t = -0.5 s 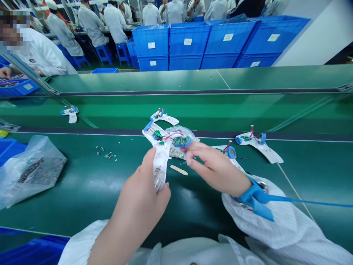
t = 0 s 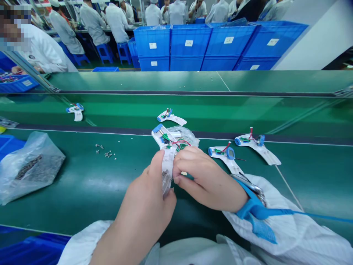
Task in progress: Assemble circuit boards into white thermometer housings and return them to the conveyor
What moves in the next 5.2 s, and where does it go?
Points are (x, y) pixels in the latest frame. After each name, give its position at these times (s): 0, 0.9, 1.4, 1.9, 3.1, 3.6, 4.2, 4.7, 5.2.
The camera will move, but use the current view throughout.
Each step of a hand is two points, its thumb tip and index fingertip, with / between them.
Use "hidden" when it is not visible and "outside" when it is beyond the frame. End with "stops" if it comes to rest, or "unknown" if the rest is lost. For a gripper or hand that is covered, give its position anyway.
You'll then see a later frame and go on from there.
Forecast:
white thermometer housing with circuit board: (168, 151) (165, 165) (163, 168) (160, 172) (157, 172) (155, 170) (156, 172) stops
white thermometer housing with circuit board: (172, 118) (172, 118) (172, 118) (172, 118) (172, 118) (220, 113) (109, 177) (62, 197) (52, 192)
left hand: (164, 188)/(165, 152) (164, 197)/(162, 171) (162, 194)/(163, 172) (160, 194)/(160, 172) (158, 189)/(153, 174) (159, 185)/(149, 173) (148, 182)/(151, 168) (80, 186)/(88, 180) (85, 185)/(92, 180)
right hand: (175, 173)/(178, 182) (169, 181)/(172, 188) (165, 183)/(167, 186) (166, 183)/(162, 186) (166, 190)/(158, 186) (221, 113)/(221, 108) (154, 191)/(147, 184) (115, 154)/(110, 150) (96, 148)/(102, 148)

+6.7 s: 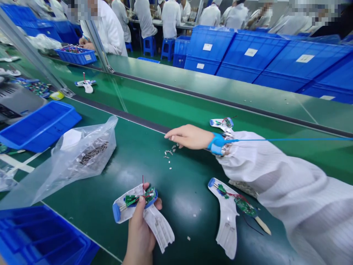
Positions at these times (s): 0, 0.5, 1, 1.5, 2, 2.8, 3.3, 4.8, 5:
white thermometer housing with circuit board: (223, 124) (223, 124) (223, 124) (223, 124) (223, 124) (285, 138) outside hidden outside
right hand: (172, 138)/(165, 140) (191, 147)/(184, 146) (185, 156)/(170, 152) (192, 154)/(180, 147) (203, 157)/(190, 151) (295, 150)/(296, 147) outside outside outside

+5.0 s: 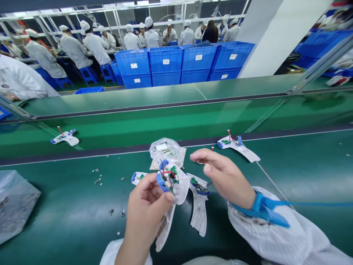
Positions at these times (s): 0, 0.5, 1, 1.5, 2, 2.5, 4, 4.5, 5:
white thermometer housing with circuit board: (173, 190) (169, 178) (168, 161) (167, 167) (169, 173) (165, 167) (234, 97) stops
white thermometer housing with circuit board: (66, 138) (66, 138) (66, 138) (66, 138) (66, 138) (66, 138) (118, 132) (136, 182) (132, 236)
left hand: (175, 190)/(169, 179) (168, 194)/(165, 185) (166, 187)/(164, 177) (168, 180)/(164, 167) (172, 192)/(169, 170) (167, 186)/(162, 169) (151, 198)/(157, 181) (112, 180)/(125, 167) (111, 221)/(118, 198)
right hand: (195, 169)/(187, 164) (172, 181)/(178, 191) (168, 167)/(168, 175) (168, 174)/(176, 187) (171, 178)/(190, 183) (168, 175)/(179, 190) (122, 139)/(124, 134) (156, 180)/(150, 181) (150, 233)/(142, 229)

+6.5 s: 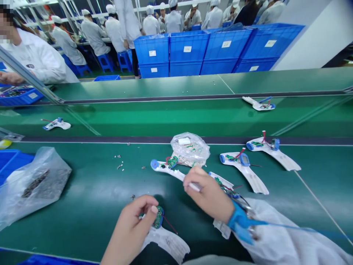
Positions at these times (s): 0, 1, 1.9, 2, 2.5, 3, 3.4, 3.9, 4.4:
white thermometer housing with circuit board: (173, 172) (200, 143) (207, 149) (208, 148) (207, 143) (293, 116) stops
white thermometer housing with circuit board: (243, 166) (243, 166) (243, 166) (243, 166) (243, 166) (243, 166) (243, 166) (243, 166) (242, 155)
left hand: (158, 204)/(159, 207) (170, 189)/(175, 189) (172, 187)/(175, 188) unknown
right hand: (185, 186)/(183, 190) (223, 168)/(216, 175) (231, 176)/(233, 187) (231, 176)/(232, 187) (231, 162)/(227, 171) (229, 143)/(221, 139) (225, 179)/(220, 174) (281, 175)/(275, 171) (257, 171)/(254, 167)

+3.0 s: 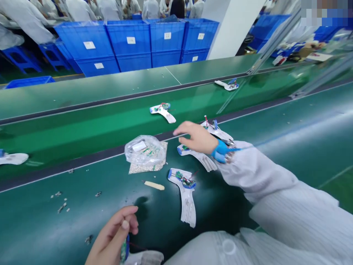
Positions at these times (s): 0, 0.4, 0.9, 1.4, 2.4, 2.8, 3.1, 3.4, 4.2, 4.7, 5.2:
white thermometer housing with circuit board: (196, 155) (196, 155) (196, 155) (192, 147) (166, 199) (166, 188) (156, 212) (148, 234) (139, 239) (144, 249) hidden
left hand: (129, 215)/(135, 209) (152, 228)/(152, 220) (193, 257)/(194, 236) (185, 235)/(185, 226) (165, 219)/(171, 206) (161, 204)/(158, 189) (130, 205)/(123, 192) (150, 217)/(139, 198) (129, 206)/(131, 197) (140, 214)/(132, 191) (144, 220)/(139, 192)
right hand: (180, 139)/(173, 136) (185, 174)/(181, 169) (223, 152)/(219, 150) (205, 157)/(203, 154) (185, 172)/(175, 173) (186, 185)/(172, 178) (175, 203)/(164, 185) (146, 212)/(153, 223) (148, 213)/(147, 222) (147, 201)/(160, 218) (152, 204)/(172, 218)

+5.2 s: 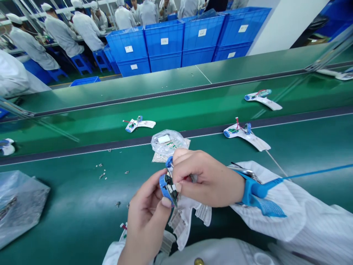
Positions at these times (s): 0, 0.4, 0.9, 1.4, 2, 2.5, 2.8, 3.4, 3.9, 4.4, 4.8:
white thermometer housing with circuit board: hidden hidden hidden (175, 185) (197, 133) (222, 87) stops
white thermometer housing with circuit board: (140, 124) (140, 124) (140, 124) (140, 124) (140, 124) (170, 117) (175, 175) (210, 217) (165, 181) (163, 174) (165, 182)
left hand: (170, 190)/(166, 170) (173, 190)/(168, 171) (173, 198)/(170, 170) (181, 201)/(168, 172) (182, 194)/(171, 163) (178, 196)/(180, 183) (144, 162)/(153, 158) (159, 216)/(174, 194) (155, 181)/(155, 166) (159, 176)/(151, 168) (158, 179)/(149, 168)
right hand: (177, 180)/(194, 195) (182, 179)/(196, 191) (184, 182)/(201, 194) (184, 186)/(200, 195) (201, 116)/(201, 123) (174, 121)/(175, 117) (180, 155)/(174, 156) (183, 224)/(183, 206) (179, 162)/(174, 164) (165, 164)/(171, 171) (162, 164)/(165, 177)

